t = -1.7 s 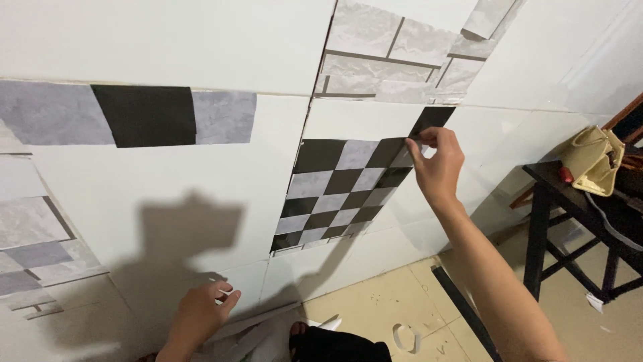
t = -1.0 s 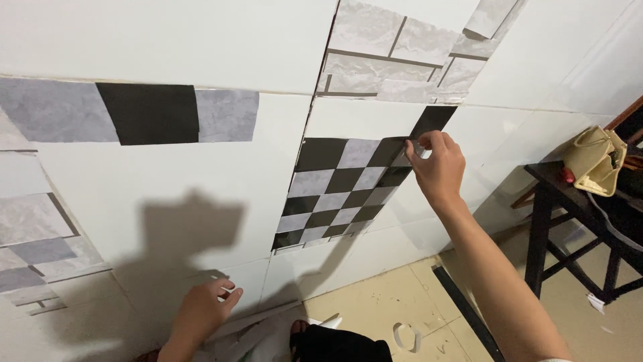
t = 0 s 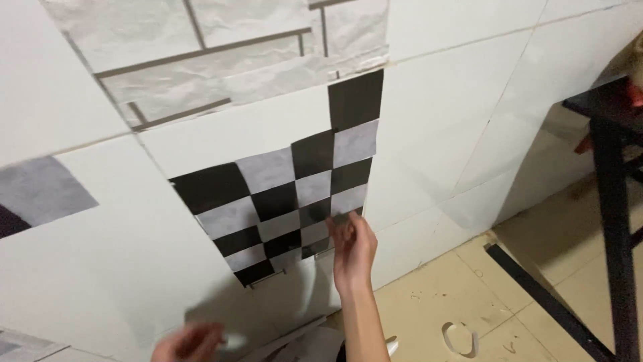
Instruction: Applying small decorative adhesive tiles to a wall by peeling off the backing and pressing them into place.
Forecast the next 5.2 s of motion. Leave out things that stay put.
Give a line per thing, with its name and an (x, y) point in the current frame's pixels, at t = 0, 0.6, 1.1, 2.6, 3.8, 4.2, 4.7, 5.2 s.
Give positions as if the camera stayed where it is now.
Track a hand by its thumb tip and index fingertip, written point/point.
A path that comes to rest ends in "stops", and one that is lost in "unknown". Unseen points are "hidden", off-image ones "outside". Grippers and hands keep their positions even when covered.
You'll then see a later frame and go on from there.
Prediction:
black square adhesive tile: (312, 154) (312, 154) (312, 154) (321, 151) (334, 148) stops
right hand: (351, 214)/(353, 236) (340, 231)/(346, 251) (328, 233)/(334, 248) (322, 236)/(323, 247) (316, 241)/(314, 250) stops

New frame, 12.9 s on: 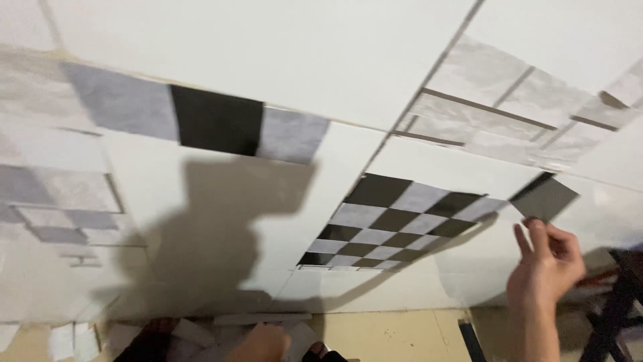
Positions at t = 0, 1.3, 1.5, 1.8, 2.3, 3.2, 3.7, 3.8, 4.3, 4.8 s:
black square adhesive tile: (544, 198) (354, 203) (352, 201) (360, 174) (356, 159) (357, 144) stops
right hand: (535, 223)/(540, 231) (346, 213)/(367, 189) (356, 189)/(373, 186) (368, 169)/(392, 169) (357, 144)/(370, 139) (375, 141)/(402, 143) (376, 145)/(383, 146) (378, 143)/(383, 145) (376, 142)/(385, 139) (380, 139)/(387, 142)

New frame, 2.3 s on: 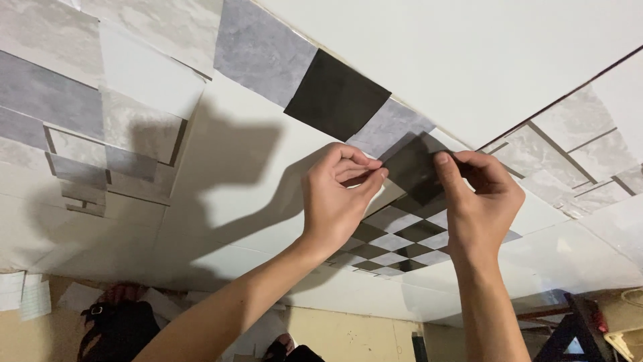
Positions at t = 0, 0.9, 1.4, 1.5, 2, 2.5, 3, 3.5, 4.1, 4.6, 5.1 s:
black square adhesive tile: (420, 168) (428, 155) (427, 156) (429, 155) (429, 153) (430, 152) (430, 153) (432, 153) (432, 152) stops
left hand: (384, 173)/(366, 167) (391, 171)/(370, 177) (389, 168)/(366, 176) (390, 167)/(366, 176) (389, 168)/(366, 177) (390, 169)/(366, 179) (390, 170)/(368, 180) (387, 168)/(367, 178) (387, 166)/(367, 179) (384, 163)/(364, 177) (359, 183)/(341, 192)
right hand: (440, 155)/(453, 153) (465, 158)/(493, 166) (458, 161)/(468, 164) (460, 159)/(468, 162) (458, 158)/(471, 158) (461, 156)/(471, 161) (464, 158)/(473, 164) (468, 153)/(495, 163) (428, 180)/(460, 175) (403, 184)/(414, 149) (374, 198)/(397, 160)

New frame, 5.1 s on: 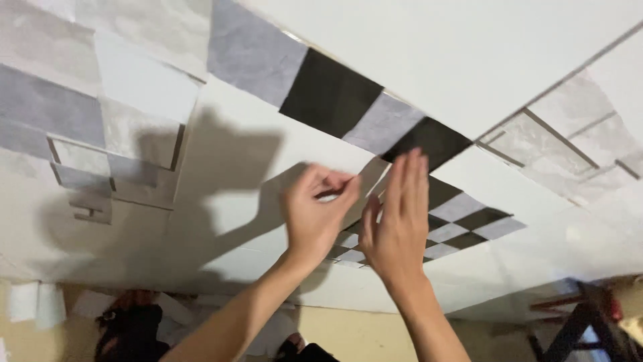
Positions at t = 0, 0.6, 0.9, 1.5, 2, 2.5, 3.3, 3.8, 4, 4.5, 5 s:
left hand: (358, 182)/(340, 191) (295, 278)/(282, 281) (292, 270)/(280, 273) (292, 272)/(279, 273) (293, 272)/(282, 272) stops
right hand: (373, 196)/(394, 157) (378, 177)/(424, 146) (359, 255)/(380, 227) (499, 251)/(535, 240) (498, 241)/(528, 225) (491, 232)/(506, 213) (494, 221)/(504, 208) (494, 216)/(495, 211) (494, 214)/(496, 211) (502, 231)/(491, 212) (487, 214)/(499, 228)

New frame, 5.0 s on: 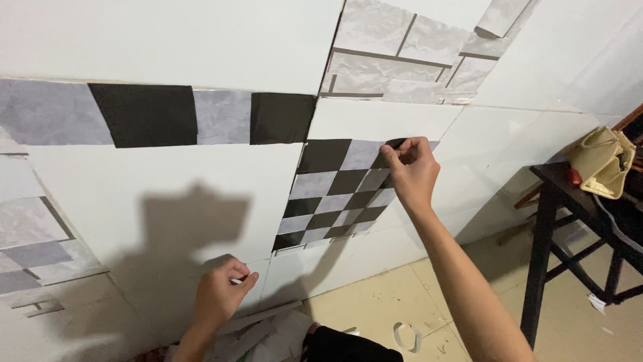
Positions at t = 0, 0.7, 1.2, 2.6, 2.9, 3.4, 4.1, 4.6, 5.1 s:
right hand: (384, 146)/(401, 153) (381, 149)/(388, 149) (388, 144)/(389, 155) (393, 156)/(389, 160) (377, 162)/(402, 165) (379, 162)/(389, 180) (381, 167)/(387, 185) (382, 167)/(384, 184) (381, 167)/(388, 176)

